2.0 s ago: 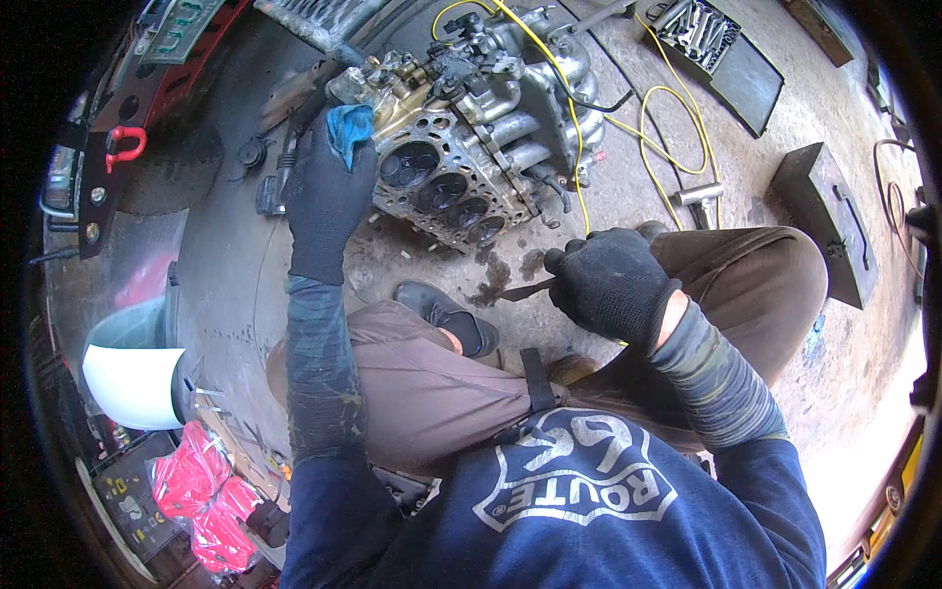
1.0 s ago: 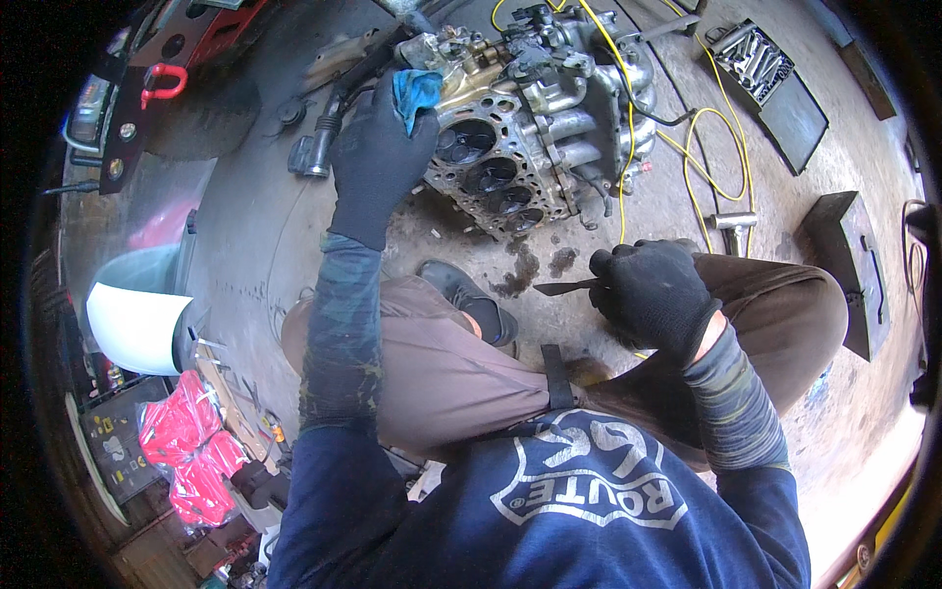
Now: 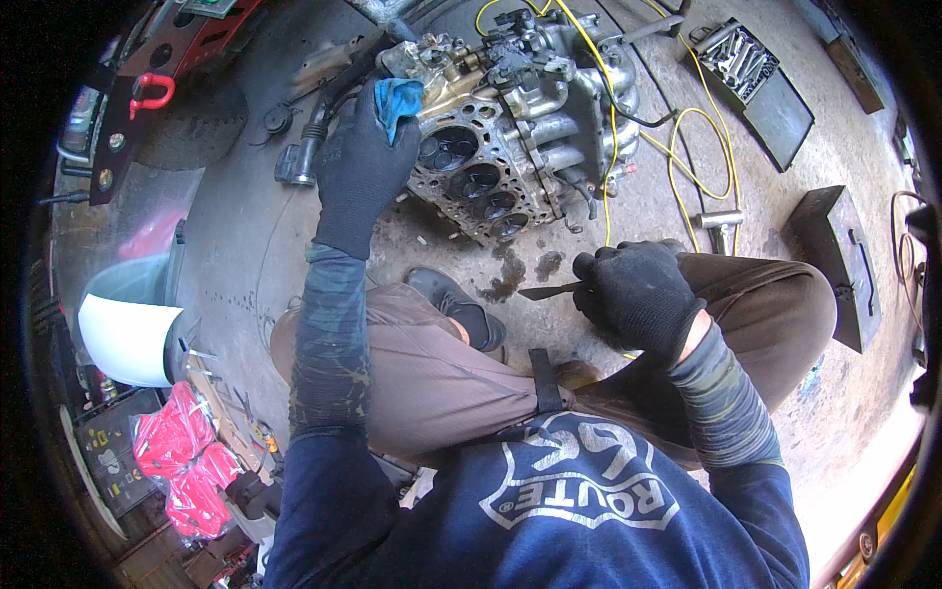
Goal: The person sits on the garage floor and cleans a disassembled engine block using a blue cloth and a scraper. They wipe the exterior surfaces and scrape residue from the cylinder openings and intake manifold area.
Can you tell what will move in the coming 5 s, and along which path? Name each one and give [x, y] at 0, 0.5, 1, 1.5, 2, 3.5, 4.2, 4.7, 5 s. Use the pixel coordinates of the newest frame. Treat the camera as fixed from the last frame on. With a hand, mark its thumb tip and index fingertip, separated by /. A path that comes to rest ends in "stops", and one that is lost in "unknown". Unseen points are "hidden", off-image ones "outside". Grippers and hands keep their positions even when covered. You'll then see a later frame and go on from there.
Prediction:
blue cloth: [396, 102] [387, 104] [369, 110] [351, 115] [368, 111] [373, 111] [377, 113] [386, 114] [388, 114]
flat-blade scraper: [559, 290] [558, 291] [538, 295] [547, 291] [541, 288] [551, 288] [558, 288] stops
left hand: [412, 121]/[374, 76] [402, 123]/[373, 83] [394, 122]/[366, 88] [378, 126]/[344, 94] [396, 118]/[369, 88] [400, 120]/[372, 90] [402, 123]/[371, 88] stops
right hand: [589, 295]/[591, 281] [592, 294]/[591, 285] [581, 300]/[577, 290] [585, 306]/[580, 297] [586, 296]/[574, 278] [590, 290]/[585, 275] [594, 293]/[592, 285] stops

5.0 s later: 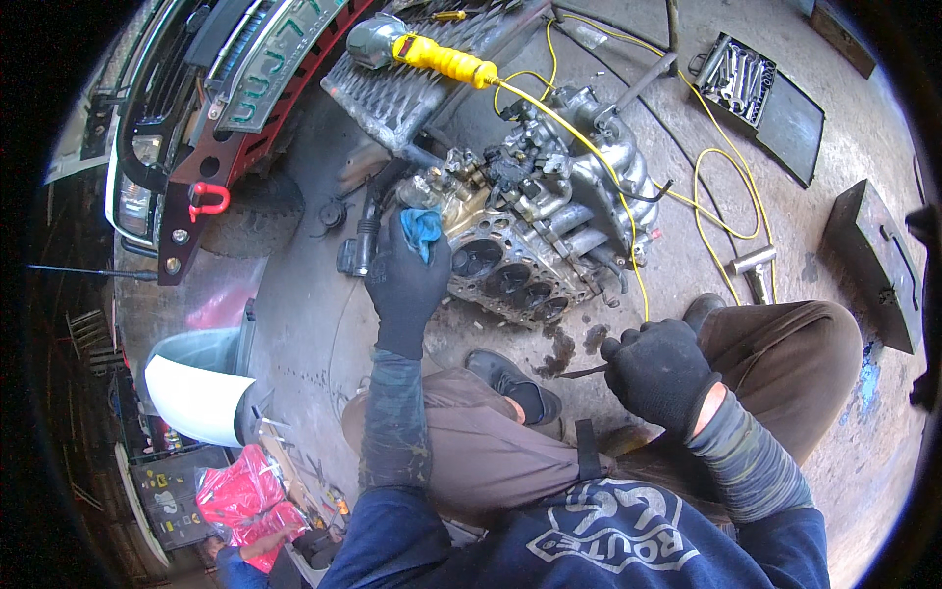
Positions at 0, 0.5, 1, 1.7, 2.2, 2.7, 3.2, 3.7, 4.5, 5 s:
blue cloth: [421, 230] [418, 229] [432, 218] [440, 208] [431, 216] [426, 218] [441, 210] [500, 271] [374, 226] [428, 221]
flat-blade scraper: [590, 371] [592, 370] [599, 367] [597, 367] [597, 368] [598, 368] [598, 367] [571, 331] [592, 282] [519, 227]
left hand: [440, 237]/[401, 203] [441, 235]/[403, 205] [444, 230]/[413, 208] [451, 227]/[410, 202] [442, 228]/[407, 202] [439, 232]/[407, 201] [450, 229]/[409, 199] [506, 305]/[478, 241] [390, 247]/[367, 226] [428, 246]/[423, 247]
right hand: [618, 371]/[623, 361] [622, 371]/[621, 363] [623, 372]/[628, 358] [624, 372]/[628, 359] [621, 373]/[625, 358] [622, 369]/[621, 353] [622, 368]/[629, 359] [594, 339]/[602, 332] [618, 302]/[607, 278] [562, 229]/[520, 219]

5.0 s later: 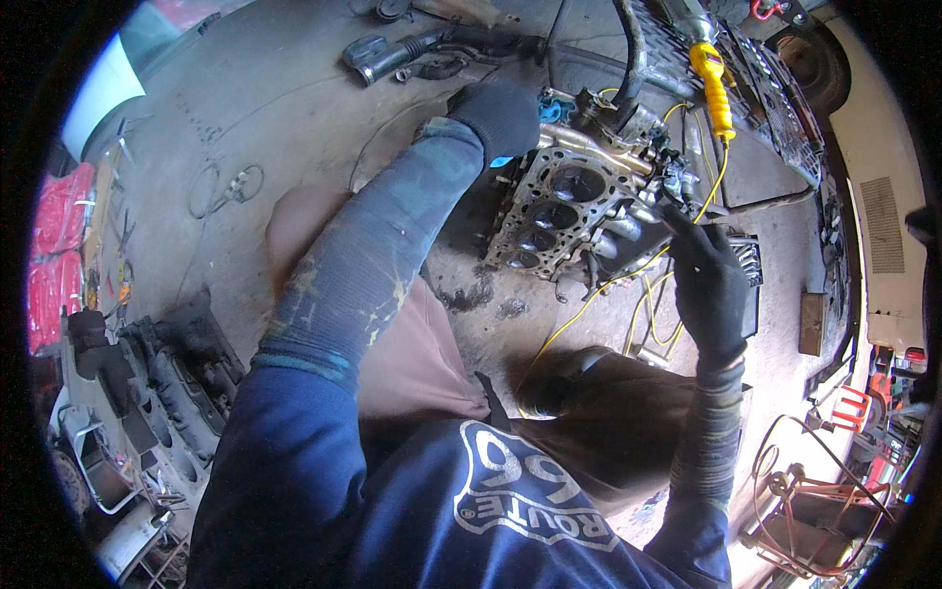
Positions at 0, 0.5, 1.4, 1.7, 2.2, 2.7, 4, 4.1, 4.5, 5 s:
flat-blade scraper: [658, 215] [616, 195] [608, 195] [609, 198] [614, 184] stops
left hand: [524, 126]/[511, 121] [523, 130]/[508, 117] [524, 129]/[511, 114] [526, 130]/[513, 114] [528, 131]/[512, 113] [527, 128]/[514, 113] [529, 125]/[514, 108] stops
right hand: [681, 248]/[670, 215] [638, 234]/[628, 199] [625, 238]/[621, 198] [633, 235]/[624, 205] [641, 222]/[634, 194] [644, 217]/[635, 184] [640, 209]/[632, 183] [640, 209]/[632, 184] [641, 209]/[640, 191] [640, 206]/[632, 184]

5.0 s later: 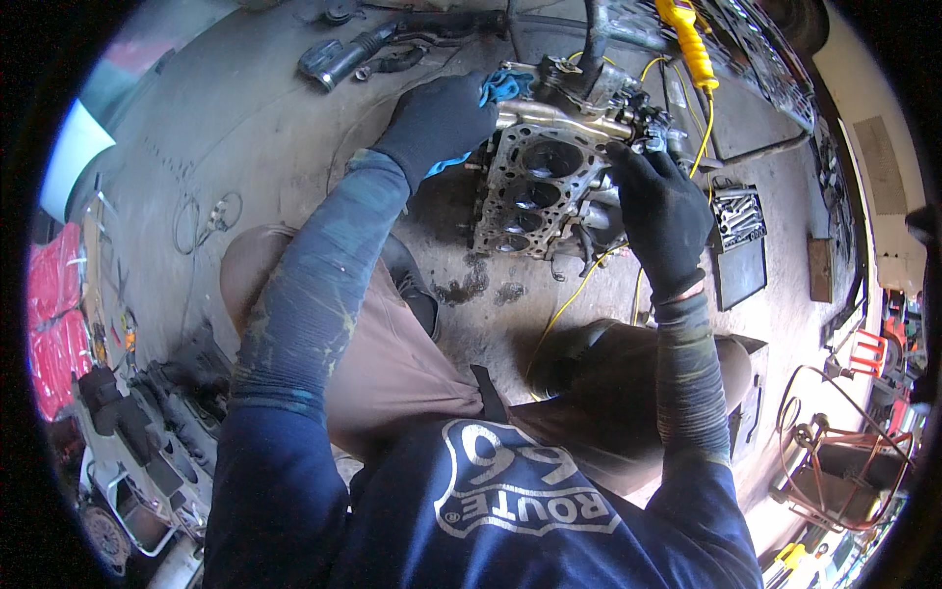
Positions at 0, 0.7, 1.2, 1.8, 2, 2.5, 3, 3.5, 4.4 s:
blue cloth: [502, 87] [501, 85] [494, 89] [550, 230] [551, 219] [582, 199] [574, 188] [564, 242] [518, 268]
flat-blade scraper: [595, 149] [597, 154] [585, 149] [590, 226] [620, 226] [628, 187] [612, 159] [624, 192] [659, 234]
left hand: [492, 105]/[476, 82] [489, 106]/[474, 79] [488, 107]/[470, 83] [527, 239]/[542, 193] [525, 229]/[541, 195] [576, 214]/[568, 181] [582, 201]/[572, 174] [581, 241]/[576, 214] [505, 281]/[505, 245]
right hand: [623, 174]/[611, 151] [628, 178]/[618, 153] [620, 179]/[607, 159] [597, 241]/[590, 222] [633, 232]/[620, 206] [634, 187]/[624, 167] [611, 146]/[617, 150] [626, 203]/[620, 192] [639, 236]/[633, 220]

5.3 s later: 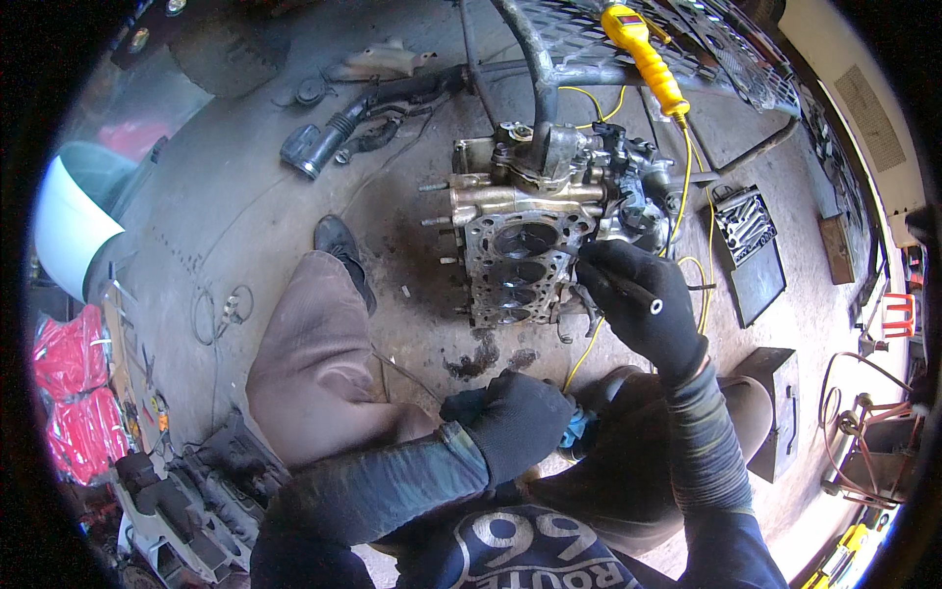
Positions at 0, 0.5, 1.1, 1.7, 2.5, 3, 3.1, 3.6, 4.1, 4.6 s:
blue cloth: [573, 427] [572, 422] [579, 428] [592, 412] [600, 415] [605, 419] [607, 418] [601, 415] [602, 416] [596, 411]
flat-blade scraper: [618, 286] [615, 286] [604, 289] [610, 281] [616, 277] [626, 268] [610, 280] [621, 274] [618, 276] [613, 276]
left hand: [548, 421]/[544, 414] [544, 417]/[542, 408] [548, 422]/[543, 413] [548, 416]/[542, 405] [557, 418]/[557, 400] [565, 419]/[566, 399] [566, 420]/[569, 399] [559, 417]/[560, 400] [564, 413]/[563, 398] [558, 413]/[555, 397]
right hand: [582, 282]/[583, 269] [579, 287]/[576, 271] [589, 290]/[582, 278] [593, 283]/[585, 267] [594, 285]/[581, 272] [596, 284]/[580, 269] [595, 284]/[579, 271] [594, 277]/[578, 266] [592, 284]/[581, 270] [602, 281]/[586, 267]

